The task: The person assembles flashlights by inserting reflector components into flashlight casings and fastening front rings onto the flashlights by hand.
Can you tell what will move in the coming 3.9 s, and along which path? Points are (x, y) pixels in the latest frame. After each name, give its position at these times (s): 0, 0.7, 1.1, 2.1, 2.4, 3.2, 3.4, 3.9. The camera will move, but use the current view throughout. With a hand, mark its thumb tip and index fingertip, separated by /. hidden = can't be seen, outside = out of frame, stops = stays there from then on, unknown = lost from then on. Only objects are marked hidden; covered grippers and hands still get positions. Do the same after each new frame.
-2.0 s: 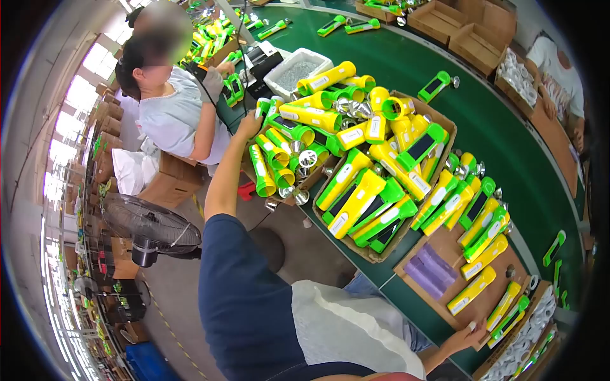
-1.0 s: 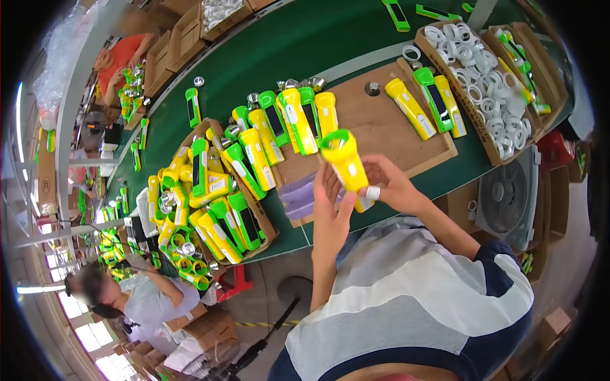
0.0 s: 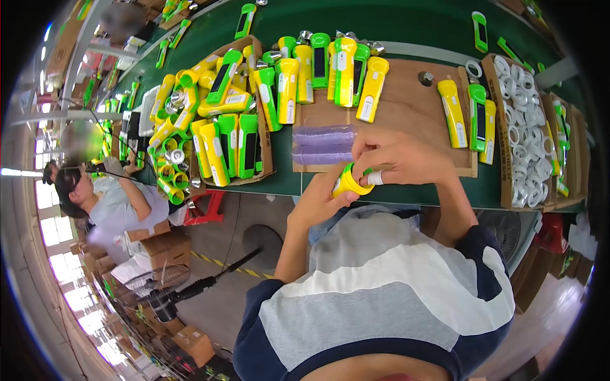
yellow and green flashlight: (351, 183) (358, 174) (354, 157) (376, 167) (362, 182) (349, 220) (346, 233) (330, 215)
silver reflector cup: hidden (368, 158) (375, 144) (391, 151) (370, 169) (346, 225) (341, 224) (329, 220)
left hand: (360, 194)/(356, 168) (358, 180)/(364, 149) (368, 168)/(360, 137) (386, 176)/(370, 135) (371, 188)/(365, 148) (357, 233)/(351, 211) (351, 239)/(349, 219) (337, 227)/(321, 212)
right hand: (373, 178)/(362, 175) (375, 147)/(359, 144) (394, 162)/(386, 151) (414, 177)/(396, 157) (399, 189)/(379, 175) (365, 241)/(350, 234) (361, 251)/(347, 242) (354, 163)/(356, 151)

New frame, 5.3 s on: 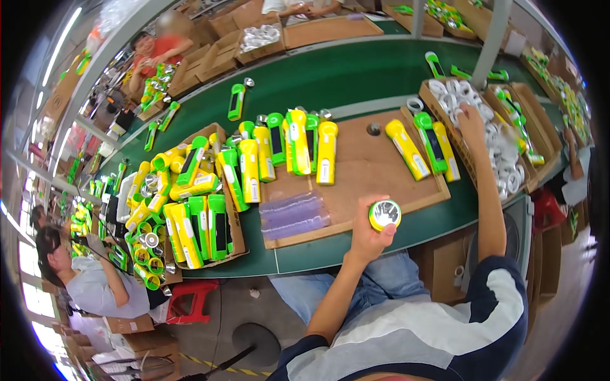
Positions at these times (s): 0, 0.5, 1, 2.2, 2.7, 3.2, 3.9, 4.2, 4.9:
yellow and green flashlight: (383, 217) (366, 241) (353, 246) (363, 209) (364, 226) (357, 202) (358, 191) (385, 184) (401, 189)
white plastic ring: hidden (347, 210) (343, 220) hidden hidden hidden (362, 165) (390, 161) (403, 82)
silver reflector cup: (385, 212) hidden hidden hidden hidden hidden (355, 166) hidden hidden
left hand: (394, 224)/(383, 200) (368, 231)/(370, 204) (335, 229)/(343, 198) (376, 225)/(356, 216) (366, 224)/(372, 229) (367, 211)/(348, 203) (368, 207)/(343, 199) (391, 202)/(369, 187) (393, 202)/(397, 212)
right hand: (459, 113)/(458, 110) (361, 222)/(342, 197) (350, 243)/(324, 218) (344, 184)/(333, 195) (352, 185)/(330, 202) (348, 165)/(335, 177) (361, 141)/(335, 161) (372, 125)/(355, 165) (387, 167)/(380, 177)

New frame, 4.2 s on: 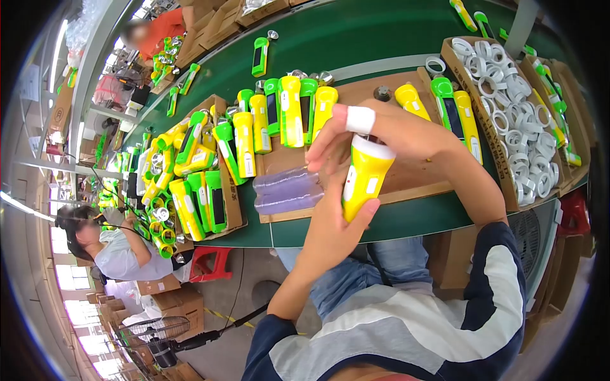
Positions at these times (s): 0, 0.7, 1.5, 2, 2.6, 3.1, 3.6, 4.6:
yellow and green flashlight: (365, 178) (366, 199) outside outside outside outside outside hidden
yellow and green flashlight: (260, 56) (260, 56) (265, 44) (269, 35) (341, 97) (328, 145) (330, 152) (352, 141)
white plastic ring: (374, 149) (402, 40) outside outside outside outside hidden hidden
silver reflector cup: (273, 35) (273, 35) hidden hidden (328, 51) (324, 75) (319, 101) (373, 120)
left hand: (373, 199)/(353, 175) (370, 204)/(381, 210) (296, 28)/(290, 25) (282, 42)/(272, 30) (378, 122)/(379, 100) (359, 166)/(359, 136) (358, 176)/(351, 147) (340, 159)/(325, 129)
right hand: (330, 111)/(316, 159) (346, 170)/(343, 178) (508, 9)/(484, 2) unknown

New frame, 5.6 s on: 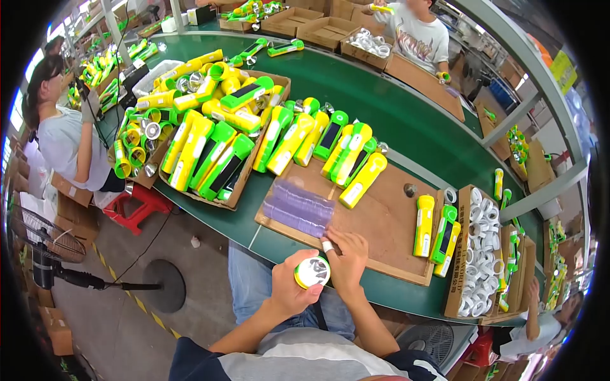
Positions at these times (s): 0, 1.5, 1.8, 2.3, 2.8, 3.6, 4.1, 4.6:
yellow and green flashlight: (309, 273) (378, 276) (371, 274) (367, 255) (365, 261) (369, 259) (378, 274) (386, 281)
white plastic ring: hidden hidden hidden hidden (454, 266) (386, 256) (409, 257) hidden
silver reflector cup: (314, 271) (384, 274) (376, 272) (369, 252) (368, 258) hidden hidden hidden
left hand: (326, 286)/(311, 252) (385, 287)/(389, 257) (378, 288)/(383, 256) (373, 264)/(372, 235) (371, 273)/(368, 240) (376, 268)/(368, 227) (380, 292)/(377, 274) (386, 297)/(379, 270)
right hand: (325, 242)/(332, 233) (457, 253)/(455, 247) (469, 264)/(475, 258) (486, 263)/(486, 255) (461, 260)/(452, 244) (374, 269)/(381, 240) (402, 268)/(403, 240) (408, 267)/(381, 266)

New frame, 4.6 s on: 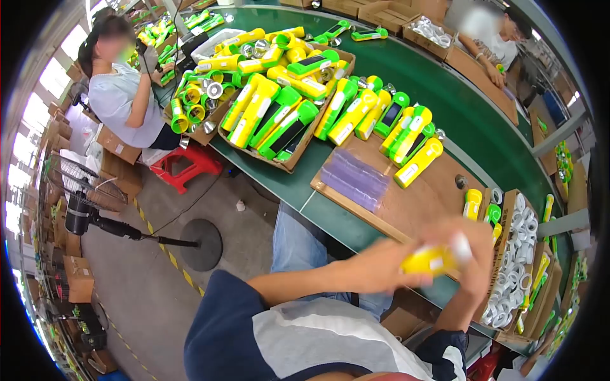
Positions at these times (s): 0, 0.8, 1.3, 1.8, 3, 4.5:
yellow and green flashlight: (429, 261) (413, 211) (402, 227) (414, 193) (258, 53) (278, 76)
white plastic ring: hidden hidden hidden hidden (260, 0) (280, 12)
left hand: (427, 277)/(424, 250) (413, 240)/(404, 203) (397, 202)/(404, 233) (407, 193)/(405, 203) (277, 96)/(242, 69) (234, 110)/(296, 69)
right hand: (457, 242)/(431, 240) (427, 182)/(403, 200) (444, 189)/(406, 187) (430, 153)/(417, 161) (479, 150)/(443, 131) (475, 191)/(443, 163)

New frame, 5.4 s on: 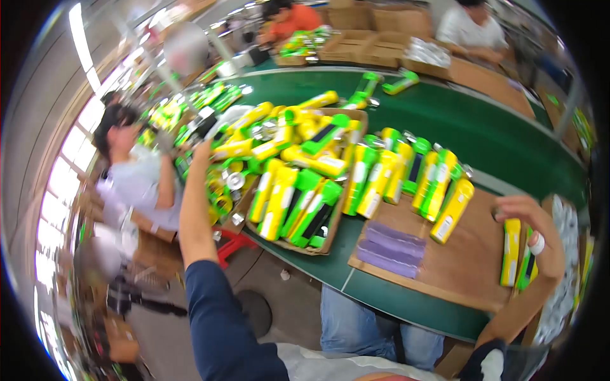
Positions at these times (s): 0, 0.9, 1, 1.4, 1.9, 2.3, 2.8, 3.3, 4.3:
yellow and green flashlight: (437, 184) (445, 176) (449, 172) (488, 237) (486, 241) (487, 245) (465, 256) (448, 299) (405, 292)
silver reflector cup: hidden hidden (473, 134) (470, 209) (496, 193) (520, 188) (495, 254) (461, 270) (410, 288)
left hand: (214, 142)/(211, 143) (454, 183)/(440, 169) (460, 178)/(448, 165) (499, 240)/(499, 215) (496, 247)/(490, 228) (495, 260)/(490, 231) (477, 268)/(468, 218) (458, 308)/(455, 269) (417, 303)/(407, 266)
right hand: (538, 235)/(508, 210) (512, 207)/(513, 190) (512, 203)/(512, 178) (530, 206)/(523, 179) (546, 198)/(528, 177) (517, 202)/(515, 185) (499, 282)/(486, 242) (474, 325)/(469, 301) (443, 277)/(445, 270)

